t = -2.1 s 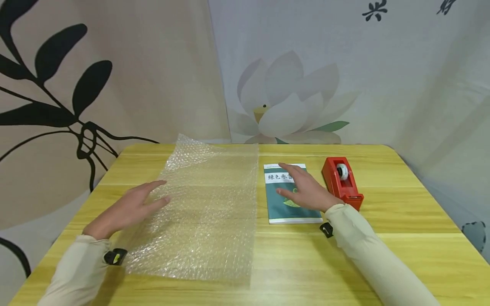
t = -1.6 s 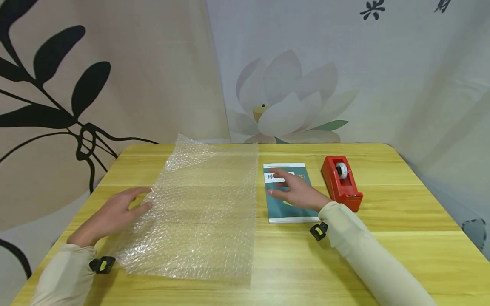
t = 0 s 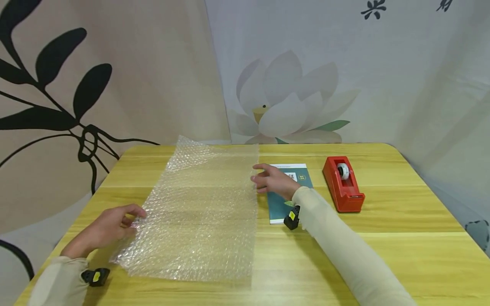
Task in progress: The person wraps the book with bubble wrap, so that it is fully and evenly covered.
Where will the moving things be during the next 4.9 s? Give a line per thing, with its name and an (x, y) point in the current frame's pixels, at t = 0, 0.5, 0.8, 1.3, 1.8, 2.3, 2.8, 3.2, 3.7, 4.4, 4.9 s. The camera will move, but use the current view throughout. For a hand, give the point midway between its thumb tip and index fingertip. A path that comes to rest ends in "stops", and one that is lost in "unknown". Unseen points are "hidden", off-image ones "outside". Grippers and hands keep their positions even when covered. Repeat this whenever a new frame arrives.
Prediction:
clear bubble wrap sheet: (201, 209) (200, 209) (199, 209) (193, 210) (190, 211) (188, 211) (188, 211) (187, 211) stops
left hand: (138, 225) (136, 225) (135, 222) (128, 214) (125, 206) (123, 202) (124, 198) (134, 192) (160, 189) (197, 194) (222, 193)
right hand: (248, 172) (247, 169) (246, 171) (243, 183) (240, 193) (236, 196) (235, 193) (239, 190) (249, 186) (261, 190) (278, 191)

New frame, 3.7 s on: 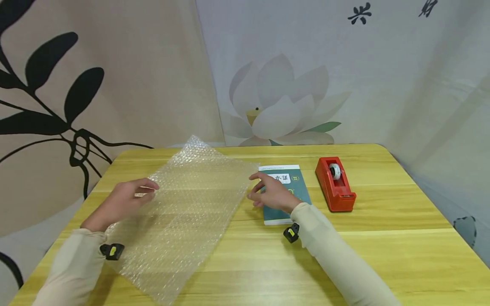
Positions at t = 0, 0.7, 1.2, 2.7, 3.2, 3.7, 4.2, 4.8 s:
teal book: (285, 193) (285, 193) (285, 193) (285, 193) (284, 194) (286, 193) (286, 190) (283, 180)
left hand: (154, 192) (191, 196) (216, 195) (258, 200) (263, 198) (267, 194) (276, 194) (271, 186)
right hand: (244, 187) (255, 191) (272, 192) (289, 195) (292, 197) (293, 197) (293, 197) (293, 189)

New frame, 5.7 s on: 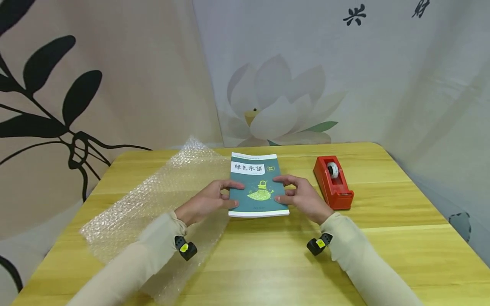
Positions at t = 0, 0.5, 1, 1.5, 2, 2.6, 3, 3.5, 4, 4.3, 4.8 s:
teal book: (257, 184) (247, 187) (238, 190) (231, 191) (222, 191) (214, 192) (207, 193) (202, 195) (195, 194) (191, 193) (189, 191)
left hand: (237, 195) (228, 198) (219, 201) (212, 203) (203, 203) (193, 204) (186, 206) (179, 206) (171, 204) (168, 203) (165, 202)
right hand: (269, 189) (258, 191) (249, 193) (242, 195) (236, 196) (229, 198) (222, 201) (214, 203) (207, 208) (202, 208) (198, 208)

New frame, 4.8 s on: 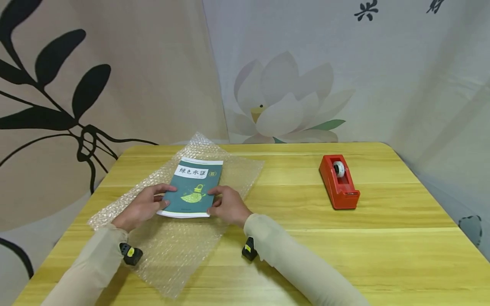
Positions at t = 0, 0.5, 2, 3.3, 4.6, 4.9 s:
clear bubble wrap sheet: (180, 225) (180, 225) (179, 228) (179, 227) (184, 198) (183, 197)
left hand: (170, 196) (169, 198) (160, 237) (150, 259) (144, 206) (147, 199)

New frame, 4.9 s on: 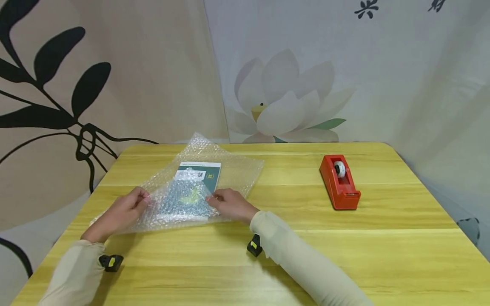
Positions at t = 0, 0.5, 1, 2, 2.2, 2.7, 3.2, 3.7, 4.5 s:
left hand: (146, 199) (151, 195) (154, 194) (157, 195) (158, 195) (161, 196) (160, 196) (159, 185) (173, 164)
right hand: (203, 199) (212, 213) (209, 203) (202, 204) (199, 205) stops

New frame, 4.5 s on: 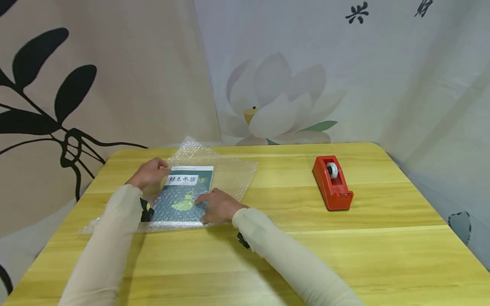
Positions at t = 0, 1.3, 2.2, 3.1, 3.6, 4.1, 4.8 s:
left hand: (165, 168) (178, 158) (178, 176) (171, 191) (170, 191) (169, 193) (160, 195)

